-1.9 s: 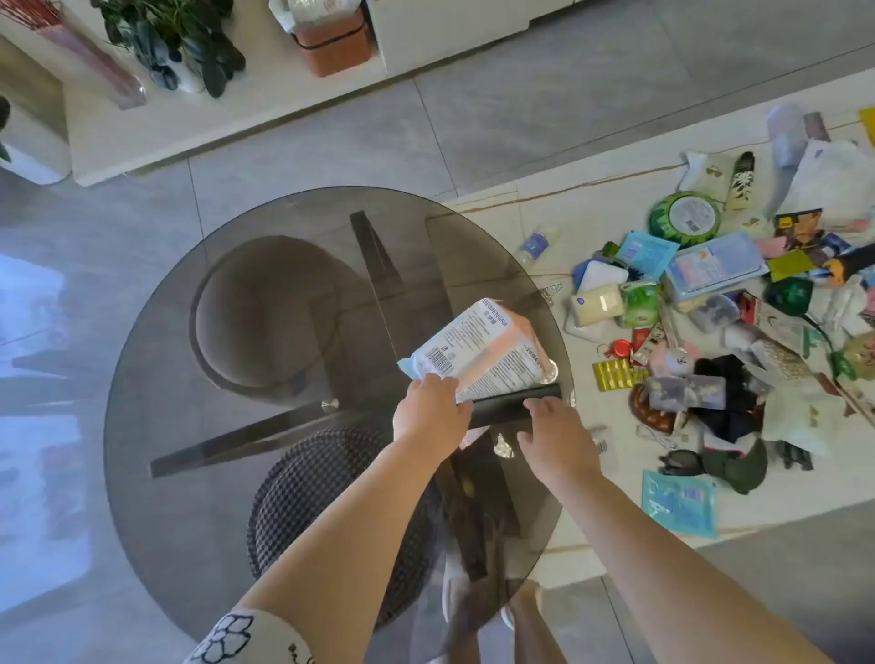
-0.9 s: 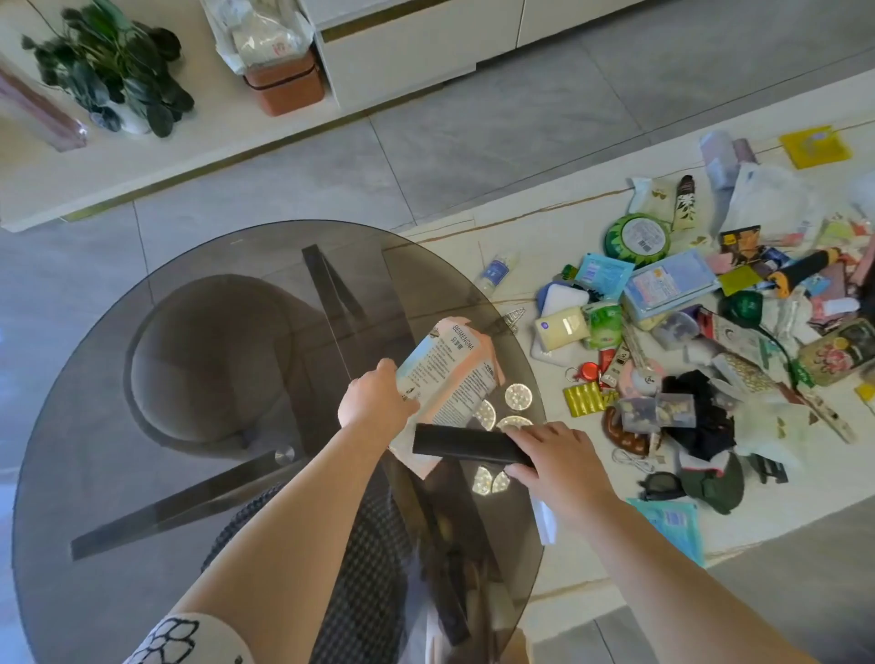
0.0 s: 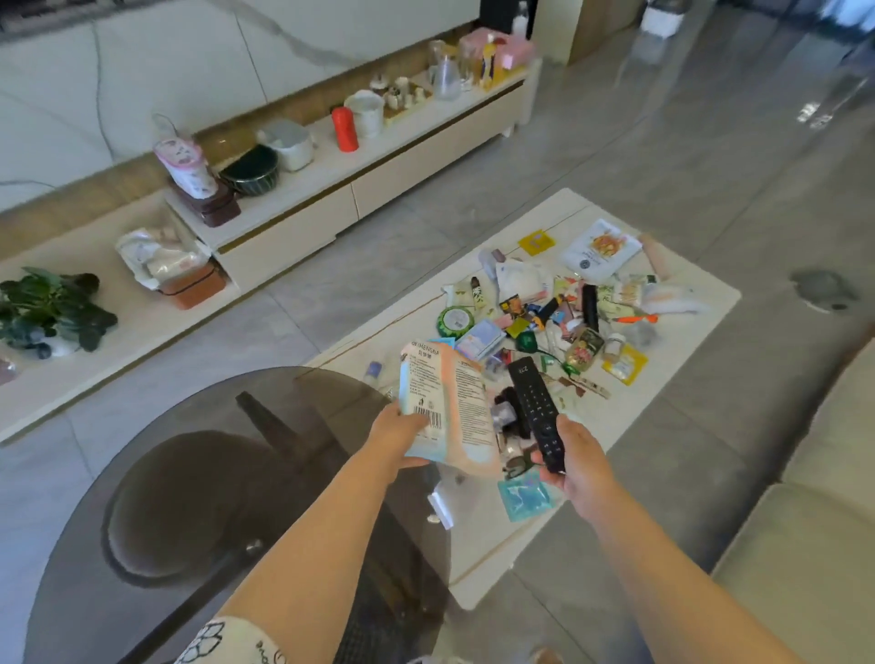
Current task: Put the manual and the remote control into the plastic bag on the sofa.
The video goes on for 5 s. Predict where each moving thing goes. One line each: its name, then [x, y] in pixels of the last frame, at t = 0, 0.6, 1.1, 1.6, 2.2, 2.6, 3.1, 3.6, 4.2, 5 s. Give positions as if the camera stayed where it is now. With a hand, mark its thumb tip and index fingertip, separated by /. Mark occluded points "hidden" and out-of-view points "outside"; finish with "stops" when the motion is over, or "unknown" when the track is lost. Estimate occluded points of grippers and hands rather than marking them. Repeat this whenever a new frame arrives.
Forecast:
pink and white printed packet: [447, 408] [734, 444] [846, 444] outside outside outside outside outside outside outside
black remote control: [539, 413] [849, 484] outside outside outside outside outside outside outside outside
left hand: [426, 419]/[419, 410] [742, 454]/[722, 444] [862, 430]/[836, 419] outside outside outside outside outside outside outside
right hand: [559, 417]/[542, 427] outside outside outside outside outside outside outside outside outside

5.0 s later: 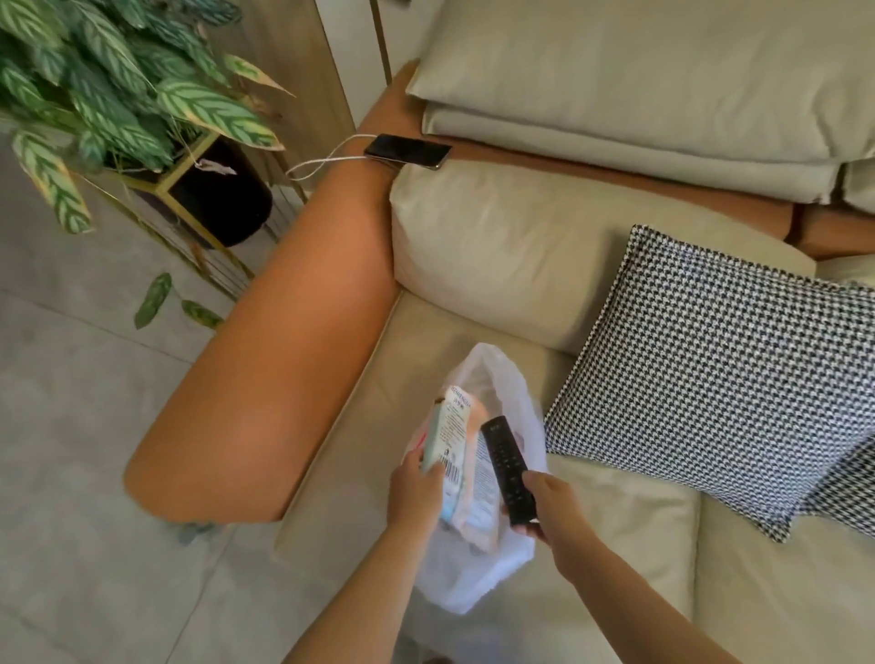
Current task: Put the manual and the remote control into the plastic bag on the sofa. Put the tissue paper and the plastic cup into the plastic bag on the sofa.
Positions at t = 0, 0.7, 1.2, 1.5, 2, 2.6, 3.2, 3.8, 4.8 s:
pink and white printed packet: [459, 460] [474, 464] [471, 468] [479, 466] [479, 466] [479, 466] [479, 466] hidden hidden
black remote control: [509, 471] [500, 482] [490, 477] [501, 479] [501, 479] [501, 479] [501, 479] hidden hidden
left hand: [438, 464]/[434, 445] [458, 458]/[450, 441] [456, 493]/[455, 465] [453, 507]/[456, 488] [426, 572]/[428, 560] outside outside unknown
right hand: [526, 483]/[512, 485] [505, 494]/[494, 489] [491, 502]/[487, 481] [486, 519]/[477, 516] [461, 563]/[453, 536] outside outside unknown

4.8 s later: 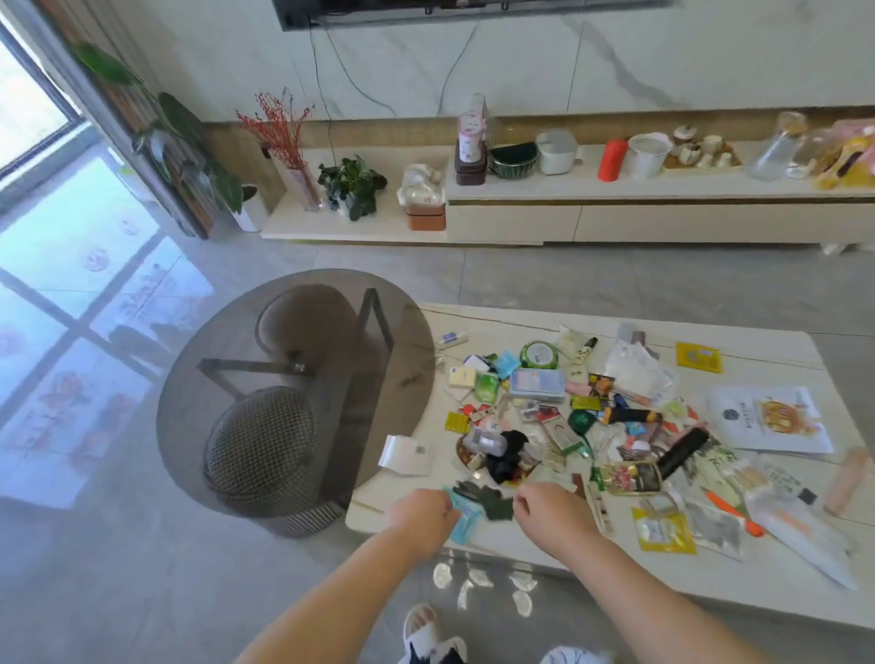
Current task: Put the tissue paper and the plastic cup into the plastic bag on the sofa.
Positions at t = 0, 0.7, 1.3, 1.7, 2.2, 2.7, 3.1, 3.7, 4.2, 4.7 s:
white tissue packet with barcode: [407, 456] [407, 456] [407, 456] [407, 456] [421, 466] [432, 472] [431, 451] [493, 421] [702, 495] outside
clear plastic cup: [485, 442] [485, 442] [485, 442] [485, 442] [477, 442] [476, 444] [482, 440] [564, 437] [797, 560] outside
left hand: [458, 502]/[448, 504] [400, 435]/[395, 432] [405, 439]/[396, 416] [403, 447]/[400, 433] [410, 450]/[413, 440] [428, 474]/[422, 444] [428, 443]/[422, 437] [493, 398]/[493, 386] [712, 472]/[707, 461] outside
right hand: [518, 494]/[523, 516] [459, 432]/[462, 444] [471, 438]/[478, 422] [479, 445]/[482, 418] [480, 443]/[483, 433] [466, 438]/[479, 421] [468, 430]/[483, 427] [551, 417]/[570, 426] [803, 552]/[814, 570] outside

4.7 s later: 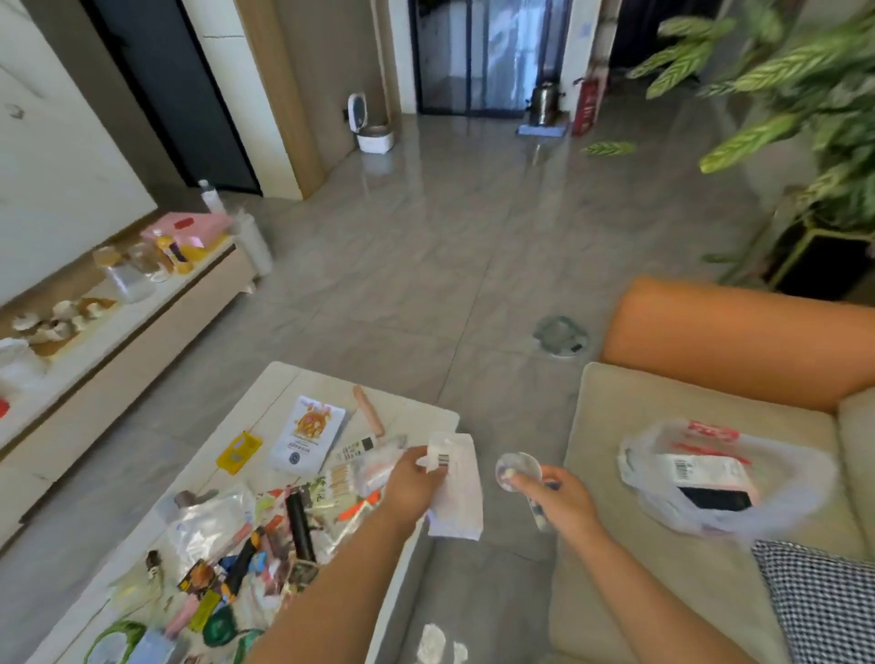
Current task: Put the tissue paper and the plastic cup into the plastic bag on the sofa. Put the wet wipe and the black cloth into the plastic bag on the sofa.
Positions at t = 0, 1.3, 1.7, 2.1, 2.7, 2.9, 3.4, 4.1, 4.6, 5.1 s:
white tissue packet with barcode: [454, 486] [696, 443] [705, 460] [704, 467] [697, 469] [697, 469] [697, 469] hidden hidden hidden
clear plastic cup: [521, 475] [747, 482] [757, 485] [776, 487] [767, 488] [767, 488] [767, 488] hidden hidden hidden
left hand: [441, 467]/[438, 455] [688, 422]/[696, 415] [700, 439]/[711, 430] [706, 451]/[721, 445] [674, 445]/[676, 443] [645, 439]/[640, 439] [501, 445]/[496, 455] [339, 564]/[336, 569] outside outside
right hand: [509, 472]/[524, 493] [751, 450]/[748, 479] [769, 456]/[754, 479] [780, 463]/[786, 486] [711, 456]/[713, 457] [664, 446]/[661, 446] [521, 448]/[521, 454] [354, 544]/[362, 544] outside outside

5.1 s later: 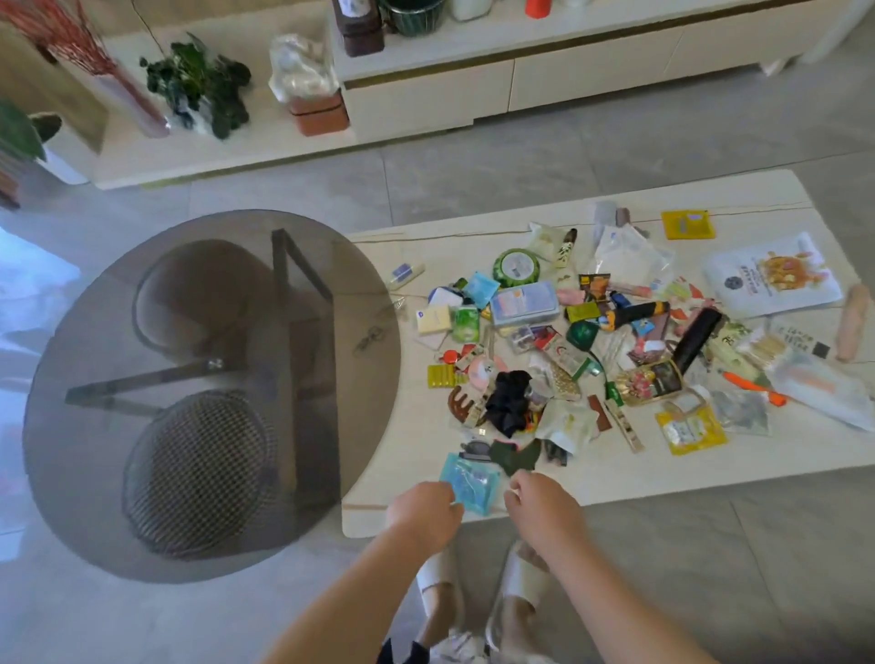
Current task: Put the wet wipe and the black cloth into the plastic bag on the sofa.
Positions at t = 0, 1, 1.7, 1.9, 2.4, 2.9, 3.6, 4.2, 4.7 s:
teal wet wipe packet: [470, 483] [473, 482] [459, 466] [471, 446] [468, 444] [479, 427] [687, 394] outside outside
black cloth: [509, 401] [505, 397] [543, 434] [538, 440] [527, 434] [540, 421] [801, 434] outside outside
left hand: [458, 497]/[451, 494] [462, 474]/[443, 451] [446, 461]/[445, 461] [461, 438]/[458, 437] [467, 439]/[446, 424] [476, 419]/[468, 412] [686, 386]/[677, 370] outside outside
right hand: [507, 481]/[511, 488] [496, 405]/[518, 380] [551, 437]/[558, 418] [545, 442]/[551, 419] [528, 433]/[543, 413] [547, 421]/[553, 405] [870, 451]/outside outside outside

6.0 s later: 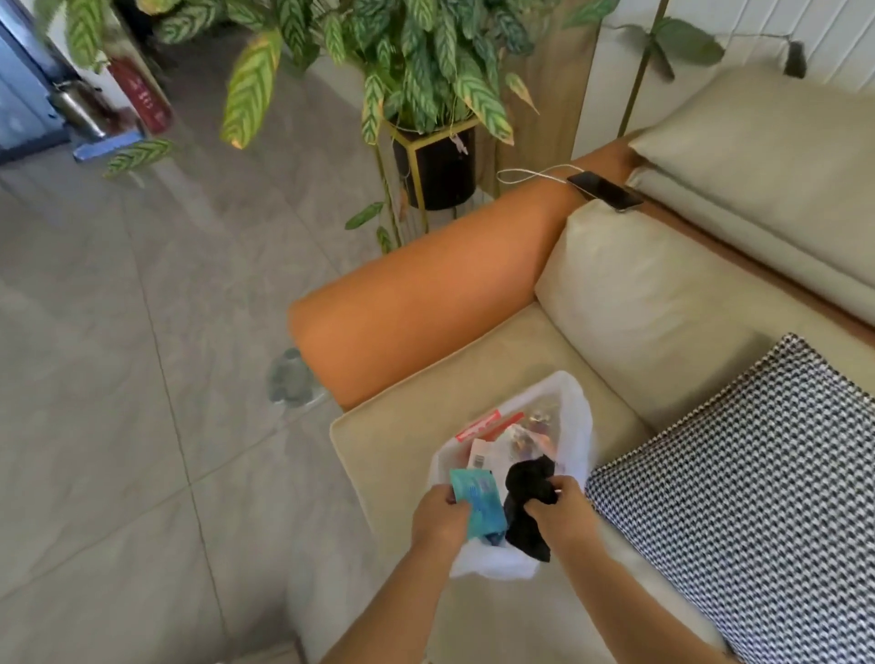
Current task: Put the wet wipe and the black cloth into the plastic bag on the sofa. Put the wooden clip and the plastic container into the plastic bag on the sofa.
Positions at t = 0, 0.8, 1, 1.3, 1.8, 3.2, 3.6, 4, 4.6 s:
left hand: [461, 502]/[466, 497] [451, 540]/[453, 527] [418, 588]/[417, 576] outside outside unknown
right hand: [530, 504]/[542, 485] [502, 516]/[497, 509] [450, 564]/[444, 560] outside outside unknown

